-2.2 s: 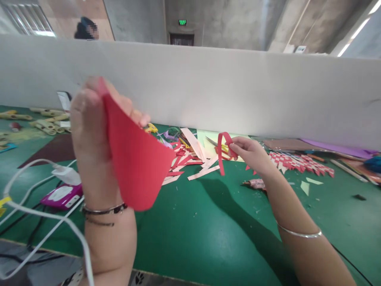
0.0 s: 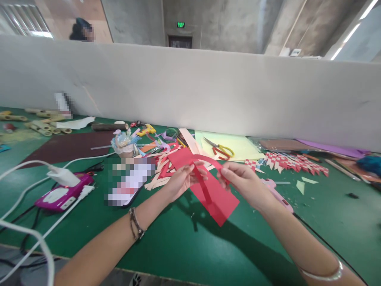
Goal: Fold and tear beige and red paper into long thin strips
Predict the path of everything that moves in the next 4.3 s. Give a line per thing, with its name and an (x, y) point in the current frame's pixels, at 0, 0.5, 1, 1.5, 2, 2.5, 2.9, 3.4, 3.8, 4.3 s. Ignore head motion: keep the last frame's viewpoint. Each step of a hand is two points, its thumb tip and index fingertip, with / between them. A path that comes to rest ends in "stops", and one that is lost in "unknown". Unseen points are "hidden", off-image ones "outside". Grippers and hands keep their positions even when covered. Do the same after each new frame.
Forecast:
thin red paper strip: (202, 158) (195, 174) (182, 177) (198, 175) (203, 172) (207, 167) (200, 176) (209, 175) (206, 186) (202, 189)
left hand: (196, 164)/(204, 165) (184, 162)/(190, 158) (182, 162)/(185, 166) (196, 169)/(199, 182) (201, 177)/(196, 187) unknown
right hand: (218, 170)/(219, 181) (202, 183)/(204, 188) (211, 176)/(207, 172) (196, 176)/(195, 176) (217, 162)/(217, 163) (222, 157)/(222, 159) (212, 173)/(205, 173) (213, 179)/(208, 173) (214, 184)/(220, 194) (207, 191)/(211, 198)

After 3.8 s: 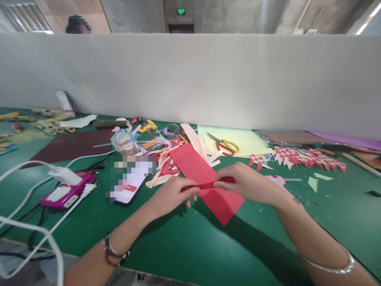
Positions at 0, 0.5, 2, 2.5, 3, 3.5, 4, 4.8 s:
thin red paper strip: (207, 185) (203, 189) (209, 183) (209, 170) (213, 171) (211, 197) (211, 217) (175, 189)
left hand: (198, 188)/(198, 200) (200, 189)/(201, 195) (196, 182)/(198, 185) (187, 168)/(189, 173) (188, 173)/(189, 177) (181, 195)/(183, 201) (206, 220)/(208, 238) (169, 196)/(168, 212)
right hand: (216, 184)/(223, 194) (208, 191)/(213, 198) (217, 190)/(215, 192) (234, 171)/(233, 179) (244, 168)/(243, 178) (248, 200)/(268, 216) (218, 220)/(234, 230) (200, 171)/(207, 162)

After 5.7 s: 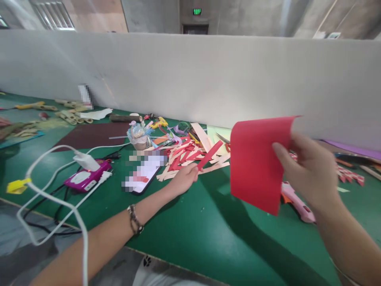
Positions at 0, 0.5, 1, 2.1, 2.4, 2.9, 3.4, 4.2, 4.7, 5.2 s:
wide red paper sheet: (259, 161) (248, 213) (226, 212) (231, 209) (230, 207) (231, 210) (231, 210) (230, 209) (233, 212) (234, 218)
thin red paper strip: (209, 156) (195, 163) hidden hidden hidden hidden hidden hidden hidden hidden
left hand: (197, 167)/(201, 174) (187, 186)/(192, 167) (204, 220)/(199, 225) (194, 198)/(190, 203) (210, 216)/(214, 205) (217, 254)/(224, 220) (208, 259)/(218, 219) (206, 209)/(203, 209) (194, 211)/(194, 201) (188, 209)/(189, 201)
right hand: (274, 147)/(268, 142) (240, 227)/(223, 218) (228, 221)/(231, 229) (230, 200)/(234, 207) (230, 200)/(234, 207) (231, 201)/(234, 209) (230, 202)/(234, 209) (218, 205)/(217, 194) (216, 216)/(211, 201) (211, 222)/(209, 200)

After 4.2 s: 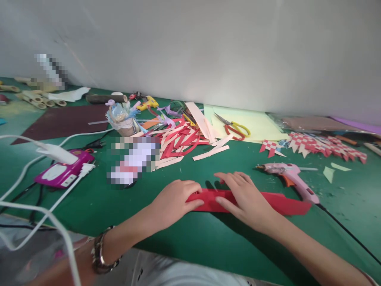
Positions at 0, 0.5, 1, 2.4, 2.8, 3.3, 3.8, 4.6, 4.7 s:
wide red paper sheet: (232, 202) (234, 202) (236, 208) (249, 207) (255, 211) (255, 208) (261, 209) (217, 196) (214, 196)
left hand: (203, 201)/(200, 200) (190, 202)/(190, 190) (184, 200)/(185, 191) (198, 183)/(193, 193) (195, 178)/(185, 192) (183, 177)/(181, 184) (177, 178)/(179, 181) (179, 182)/(170, 191) (177, 180)/(169, 189)
right hand: (217, 195)/(216, 182) (215, 205)/(209, 190) (209, 212)/(206, 189) (216, 185)/(217, 196) (217, 186)/(217, 197) (223, 185)/(225, 196) (229, 188)/(231, 197) (246, 183)/(252, 191) (247, 185)/(254, 194)

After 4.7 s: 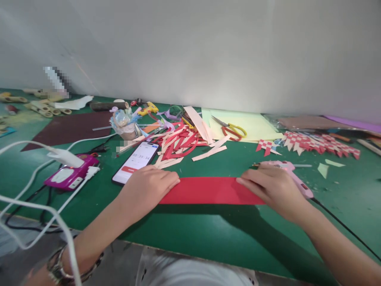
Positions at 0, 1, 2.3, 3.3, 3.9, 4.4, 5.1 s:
wide red paper sheet: (211, 191) (205, 193) (211, 194) (210, 193) (215, 195) (211, 194) (218, 198)
left hand: (177, 177)/(170, 187) (205, 182)/(196, 189) (196, 184)/(190, 187) (188, 235)/(204, 200) (162, 234)/(180, 198) (164, 236)/(179, 197) (188, 246)/(201, 205)
right hand: (241, 179)/(248, 188) (239, 183)/(247, 193) (221, 186)/(226, 192) (221, 185)/(225, 193) (186, 225)/(182, 192) (232, 239)/(223, 202) (244, 244)/(234, 206)

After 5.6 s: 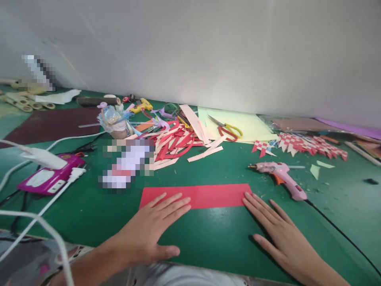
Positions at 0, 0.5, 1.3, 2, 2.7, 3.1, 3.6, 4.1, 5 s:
wide red paper sheet: (198, 197) (205, 199) (203, 187) (206, 194) (206, 189) stops
left hand: (178, 258)/(191, 207) (176, 214)/(180, 192) (196, 194)/(206, 189) (195, 204)/(190, 206) (190, 196)/(179, 198) (189, 192)/(179, 197) (167, 188)/(158, 195) (166, 191)/(172, 190) (158, 248)/(174, 199)
right hand: (250, 233)/(241, 202) (240, 207)/(232, 186) (233, 196)/(229, 198) (225, 206)/(226, 212) (223, 195)/(228, 200) (224, 195)/(227, 201) (223, 195)/(227, 201) (223, 196)/(227, 201) (216, 198)/(216, 194)

